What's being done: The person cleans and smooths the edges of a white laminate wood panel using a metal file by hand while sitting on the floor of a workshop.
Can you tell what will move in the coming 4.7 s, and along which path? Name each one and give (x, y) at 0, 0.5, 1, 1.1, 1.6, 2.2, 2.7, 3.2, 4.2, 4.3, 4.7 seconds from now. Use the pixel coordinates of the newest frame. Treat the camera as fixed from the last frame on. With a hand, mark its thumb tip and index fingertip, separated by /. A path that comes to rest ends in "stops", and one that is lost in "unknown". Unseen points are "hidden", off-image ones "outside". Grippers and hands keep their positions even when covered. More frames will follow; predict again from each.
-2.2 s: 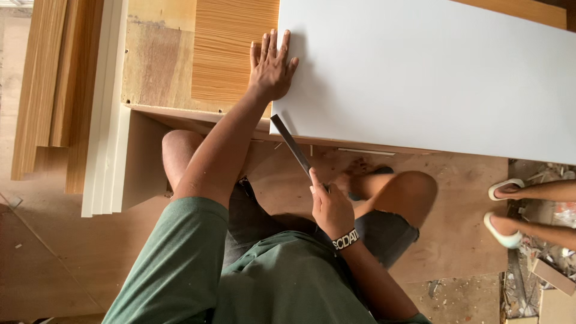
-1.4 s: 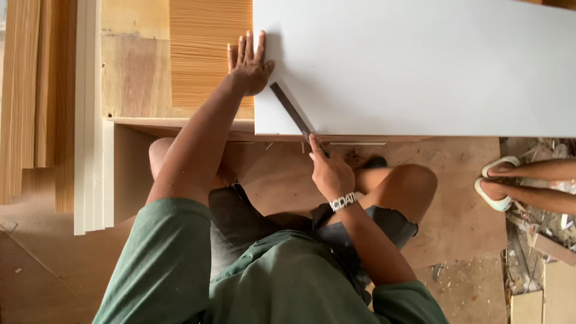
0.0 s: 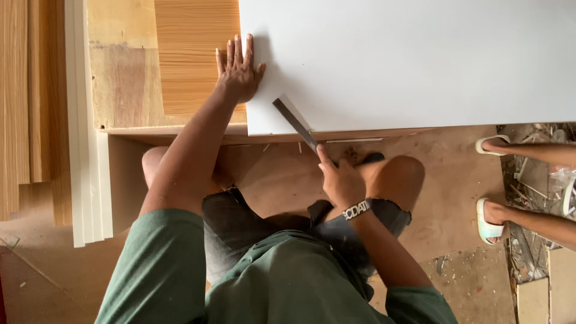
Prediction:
metal file with yellow and black handle: (307, 137) (307, 135) (313, 145) (309, 158) (309, 121) (321, 121) (319, 145) (335, 129) (289, 145) (288, 146) (275, 130)
left hand: (263, 61)/(249, 36) (263, 60)/(248, 35) (260, 67)/(249, 39) (261, 62)/(248, 38) (260, 59)/(234, 46) (260, 56)/(234, 42) (262, 57)/(234, 43) (268, 57)/(234, 41) (298, 106)/(289, 65) (298, 105)/(284, 64) (283, 95)/(271, 61)
right hand: (321, 167)/(319, 147) (323, 164)/(318, 145) (328, 178)/(326, 153) (319, 187)/(318, 168) (319, 152)/(318, 133) (329, 152)/(330, 133) (330, 178)/(331, 160) (344, 159)/(344, 139) (289, 164)/(296, 139) (288, 164)/(294, 142) (273, 151)/(281, 129)

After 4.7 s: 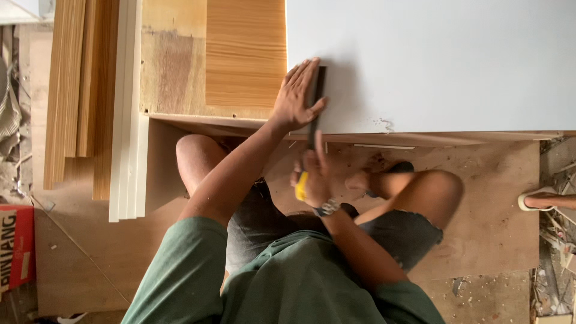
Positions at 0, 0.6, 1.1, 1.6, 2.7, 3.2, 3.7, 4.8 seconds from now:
metal file with yellow and black handle: (313, 131) (320, 146) (320, 141) (314, 135) (311, 131) (311, 134) (308, 134) (304, 129)
right hand: (309, 153)/(319, 131) (317, 167)/(326, 145) (318, 164)/(326, 140) (309, 159)/(320, 136) (305, 150)/(313, 130) (303, 155)/(298, 155) (303, 153)/(296, 151) (299, 146)/(311, 128)

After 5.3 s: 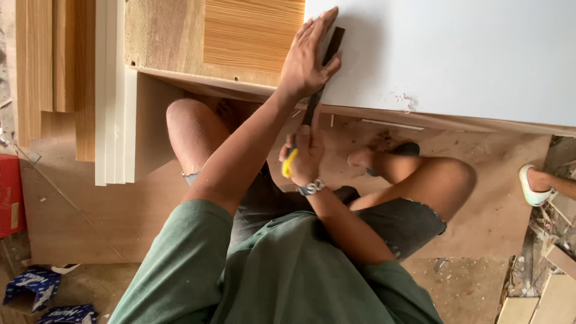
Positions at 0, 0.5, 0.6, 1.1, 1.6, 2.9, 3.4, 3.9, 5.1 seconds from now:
metal file with yellow and black handle: (312, 104) (320, 109) (316, 105) (314, 101) (316, 114) (306, 106) (304, 110) (305, 113) (331, 119)
left hand: (341, 54)/(333, 9) (340, 56)/(335, 7) (343, 56)/(336, 7) (341, 54)/(335, 10) (338, 62)/(330, 7) (345, 51)/(333, 8) (340, 47)/(331, 7) (338, 46)/(334, 6) (318, 73)/(327, 11)
right hand: (304, 127)/(316, 107) (314, 134)/(327, 113) (308, 134)/(319, 114) (305, 126)/(318, 105) (309, 137)/(320, 114) (300, 124)/(313, 106) (300, 128)/(309, 107) (296, 135)/(307, 116) (327, 140)/(341, 114)

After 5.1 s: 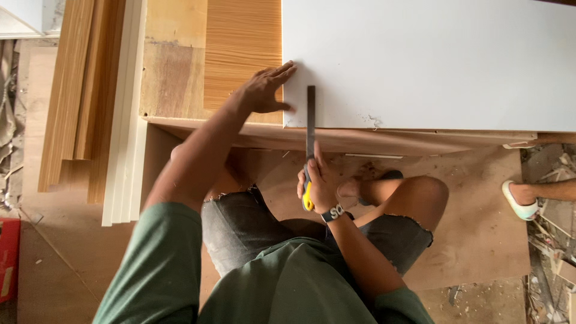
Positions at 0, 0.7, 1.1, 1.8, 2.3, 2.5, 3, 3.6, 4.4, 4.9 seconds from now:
metal file with yellow and black handle: (311, 146) (291, 129) (295, 135) (287, 140) (329, 133) (350, 150) (368, 163) (360, 170) (361, 177) (318, 171)
white laminate wood panel: (430, 63) (430, 63) (430, 63) (430, 63) (430, 63) (430, 63) (453, 61) (410, 76) stops
left hand: (295, 110)/(296, 66) (305, 106)/(295, 74) (302, 93)/(294, 71) (304, 88)/(294, 72) (290, 98)/(289, 84) (293, 130)/(280, 123) (303, 114)/(299, 123) (236, 113)/(196, 105) (291, 139)/(290, 139) (260, 79)/(232, 74)
right hand: (310, 163)/(318, 141) (287, 140)/(299, 129) (286, 150)/(299, 136) (281, 152)/(294, 140) (324, 156)/(336, 136) (346, 170)/(357, 150) (362, 188)/(374, 168) (357, 194)/(356, 182) (357, 200)/(356, 190) (326, 204)/(328, 184)

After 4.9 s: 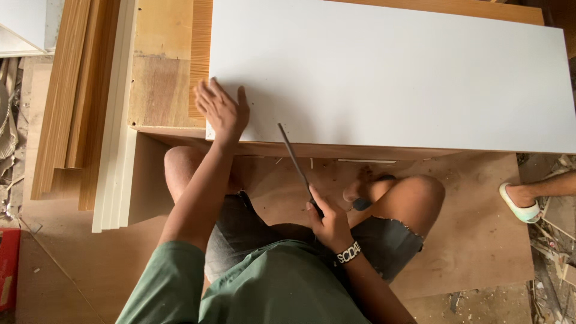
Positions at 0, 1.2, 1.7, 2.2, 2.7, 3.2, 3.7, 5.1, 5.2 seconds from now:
metal file with yellow and black handle: (301, 173) (309, 135) (298, 142) (306, 142) (332, 147) (338, 170) (318, 174) (300, 143) (301, 146)
white laminate wood panel: (389, 77) (389, 77) (389, 77) (389, 77) (389, 77) (391, 80) (377, 81) (370, 85) (370, 82)
left hand: (241, 85)/(215, 81) (241, 86)/(209, 76) (242, 90)/(212, 80) (242, 88)/(213, 79) (274, 109)/(252, 83) (288, 146)/(292, 151) (270, 139)/(270, 149) (284, 129)/(293, 136) (283, 132)/(291, 140)
right hand: (310, 206)/(311, 185) (321, 164)/(317, 138) (310, 174)/(303, 153) (316, 175)/(308, 156) (341, 181)/(337, 160) (347, 202)/(344, 183) (330, 204)/(326, 185) (312, 173)/(308, 153) (309, 174)/(306, 154)

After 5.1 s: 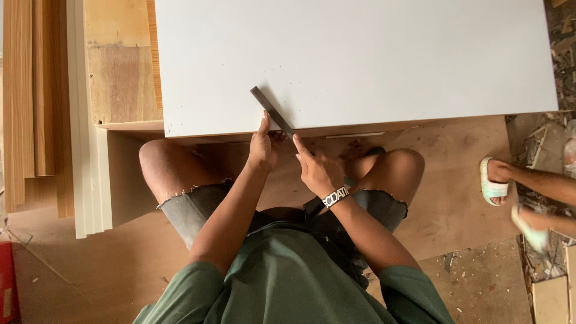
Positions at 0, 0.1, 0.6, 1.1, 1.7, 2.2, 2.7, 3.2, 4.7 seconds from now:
metal file with yellow and black handle: (284, 126) (285, 128) (285, 129) (298, 114) (298, 137) (315, 137) (311, 134) (328, 117) (358, 114)
white laminate wood panel: (353, 56) (352, 53) (353, 51) (353, 53) (358, 51) (354, 60) (347, 64) (342, 67) (336, 59)
left hand: (266, 112)/(277, 119) (265, 115)/(275, 123) (267, 113)/(276, 123) (264, 115)/(281, 119) (263, 117)/(282, 126) (249, 120)/(271, 125) (271, 113)/(281, 119) (277, 113)/(281, 117) (288, 110)/(296, 117)
right hand: (300, 155)/(294, 135) (297, 157)/(292, 137) (299, 156)/(293, 137) (304, 143)/(300, 122) (318, 167)/(310, 144) (327, 171)/(323, 150) (325, 161)/(321, 138) (335, 148)/(334, 126) (360, 151)/(362, 133)

